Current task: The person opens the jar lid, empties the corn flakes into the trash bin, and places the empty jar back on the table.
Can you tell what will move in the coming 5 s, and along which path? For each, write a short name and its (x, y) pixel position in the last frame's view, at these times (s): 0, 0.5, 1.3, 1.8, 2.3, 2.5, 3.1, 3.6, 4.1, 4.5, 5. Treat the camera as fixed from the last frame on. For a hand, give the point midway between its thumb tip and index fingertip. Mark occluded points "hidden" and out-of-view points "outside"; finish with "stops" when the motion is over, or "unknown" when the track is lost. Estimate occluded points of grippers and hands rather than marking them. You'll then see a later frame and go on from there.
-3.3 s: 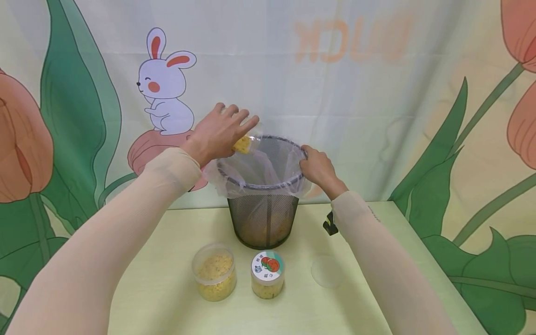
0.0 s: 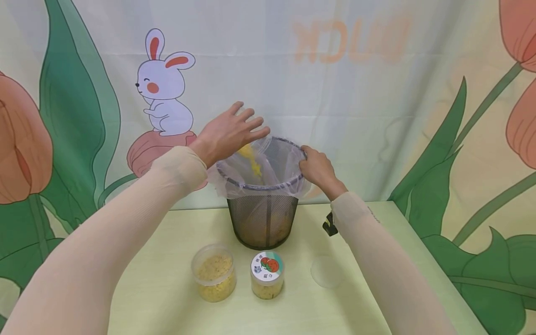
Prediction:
clear plastic jar: (252, 145) (255, 145) (257, 151) (258, 152) (259, 143) (258, 147) (255, 142) (245, 136) (235, 128) (231, 122) (229, 117)
left hand: (247, 140) (248, 142) (252, 147) (254, 147) (255, 141) (254, 142) (250, 137) (242, 130) (234, 130) (228, 127) (227, 124)

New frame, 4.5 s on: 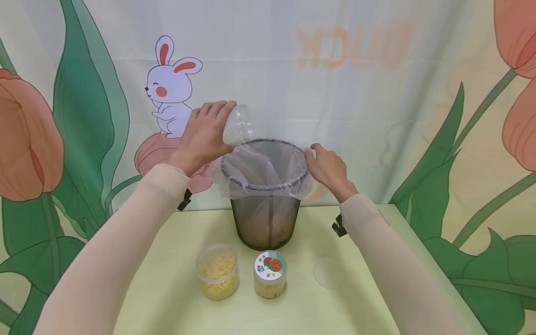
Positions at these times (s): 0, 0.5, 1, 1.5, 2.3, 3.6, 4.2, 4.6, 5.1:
clear plastic jar: (235, 125) (234, 120) (229, 129) (226, 148) (229, 179) (254, 229) (271, 244) (293, 258) (312, 268)
clear round lid: (328, 273) (328, 273) (328, 273) (328, 273) (328, 273) (328, 273) (327, 270) (332, 270) (343, 268)
left hand: (233, 130) (232, 126) (228, 132) (224, 149) (230, 180) (251, 222) (267, 236) (286, 248) (301, 256)
right hand: (298, 150) (296, 148) (294, 149) (293, 158) (298, 192) (305, 248) (307, 255) (311, 256) (322, 253)

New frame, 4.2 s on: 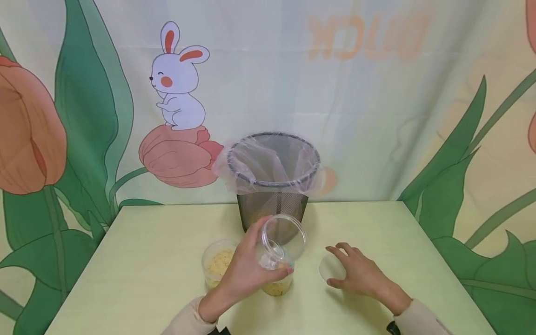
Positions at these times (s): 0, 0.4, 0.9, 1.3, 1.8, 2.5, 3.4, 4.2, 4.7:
clear plastic jar: (280, 243) (302, 258) (322, 268) (323, 266) (324, 267) (324, 269) (327, 270) (321, 270) (314, 270)
clear round lid: (334, 269) (339, 269) (351, 267) stops
left hand: (276, 235) (295, 248) (310, 255) (310, 254) (311, 253) (310, 256) (282, 246) (271, 247) unknown
right hand: (314, 253) (319, 254) (329, 251) (338, 237) (320, 252) (310, 254) (313, 252) (309, 251) (304, 251)

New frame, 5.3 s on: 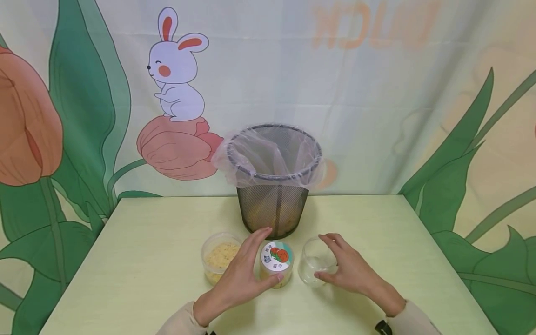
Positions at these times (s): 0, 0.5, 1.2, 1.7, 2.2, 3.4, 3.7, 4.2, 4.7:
clear plastic jar: (317, 262) (323, 259) (318, 275) stops
clear plastic jar of corn flakes: (276, 273) (276, 273) (276, 273) (276, 273) (272, 275) (268, 269) (267, 257) (269, 240) (271, 234)
jar lid with tomato label: (277, 256) (277, 256) (277, 256) (277, 256) (275, 257) (275, 252) (277, 241) (285, 230) (289, 227)
left hand: (271, 242) (268, 243) (261, 244) (255, 248) (249, 252) (247, 246) (249, 242) (252, 233) (260, 226)
right hand: (306, 244) (310, 240) (297, 230) (271, 239) (257, 246) (258, 242) (260, 234) (265, 223) (269, 218)

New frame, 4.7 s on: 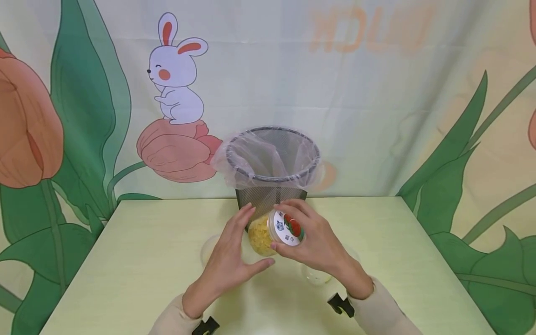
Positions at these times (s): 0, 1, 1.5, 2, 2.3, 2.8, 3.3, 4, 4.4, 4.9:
left hand: (259, 227) (268, 221) (268, 221) (266, 220) (266, 221) stops
right hand: (268, 219) (261, 219) (262, 218) (263, 214) (263, 217) (263, 225) (266, 232) (269, 205) (263, 213) (258, 224)

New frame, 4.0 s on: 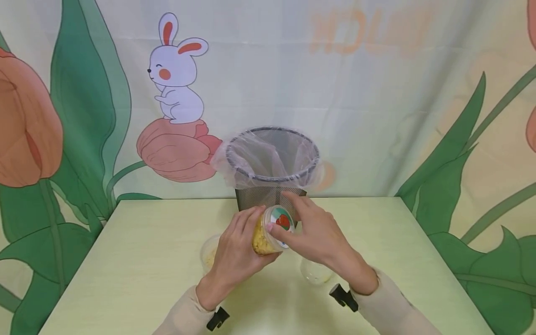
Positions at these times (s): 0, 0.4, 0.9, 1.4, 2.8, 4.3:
jar lid with tomato label: (281, 225) (281, 224) (280, 230) (277, 231) (276, 226) (276, 235)
right hand: (269, 205) (263, 213) (258, 223) (259, 230) (265, 207) (259, 237)

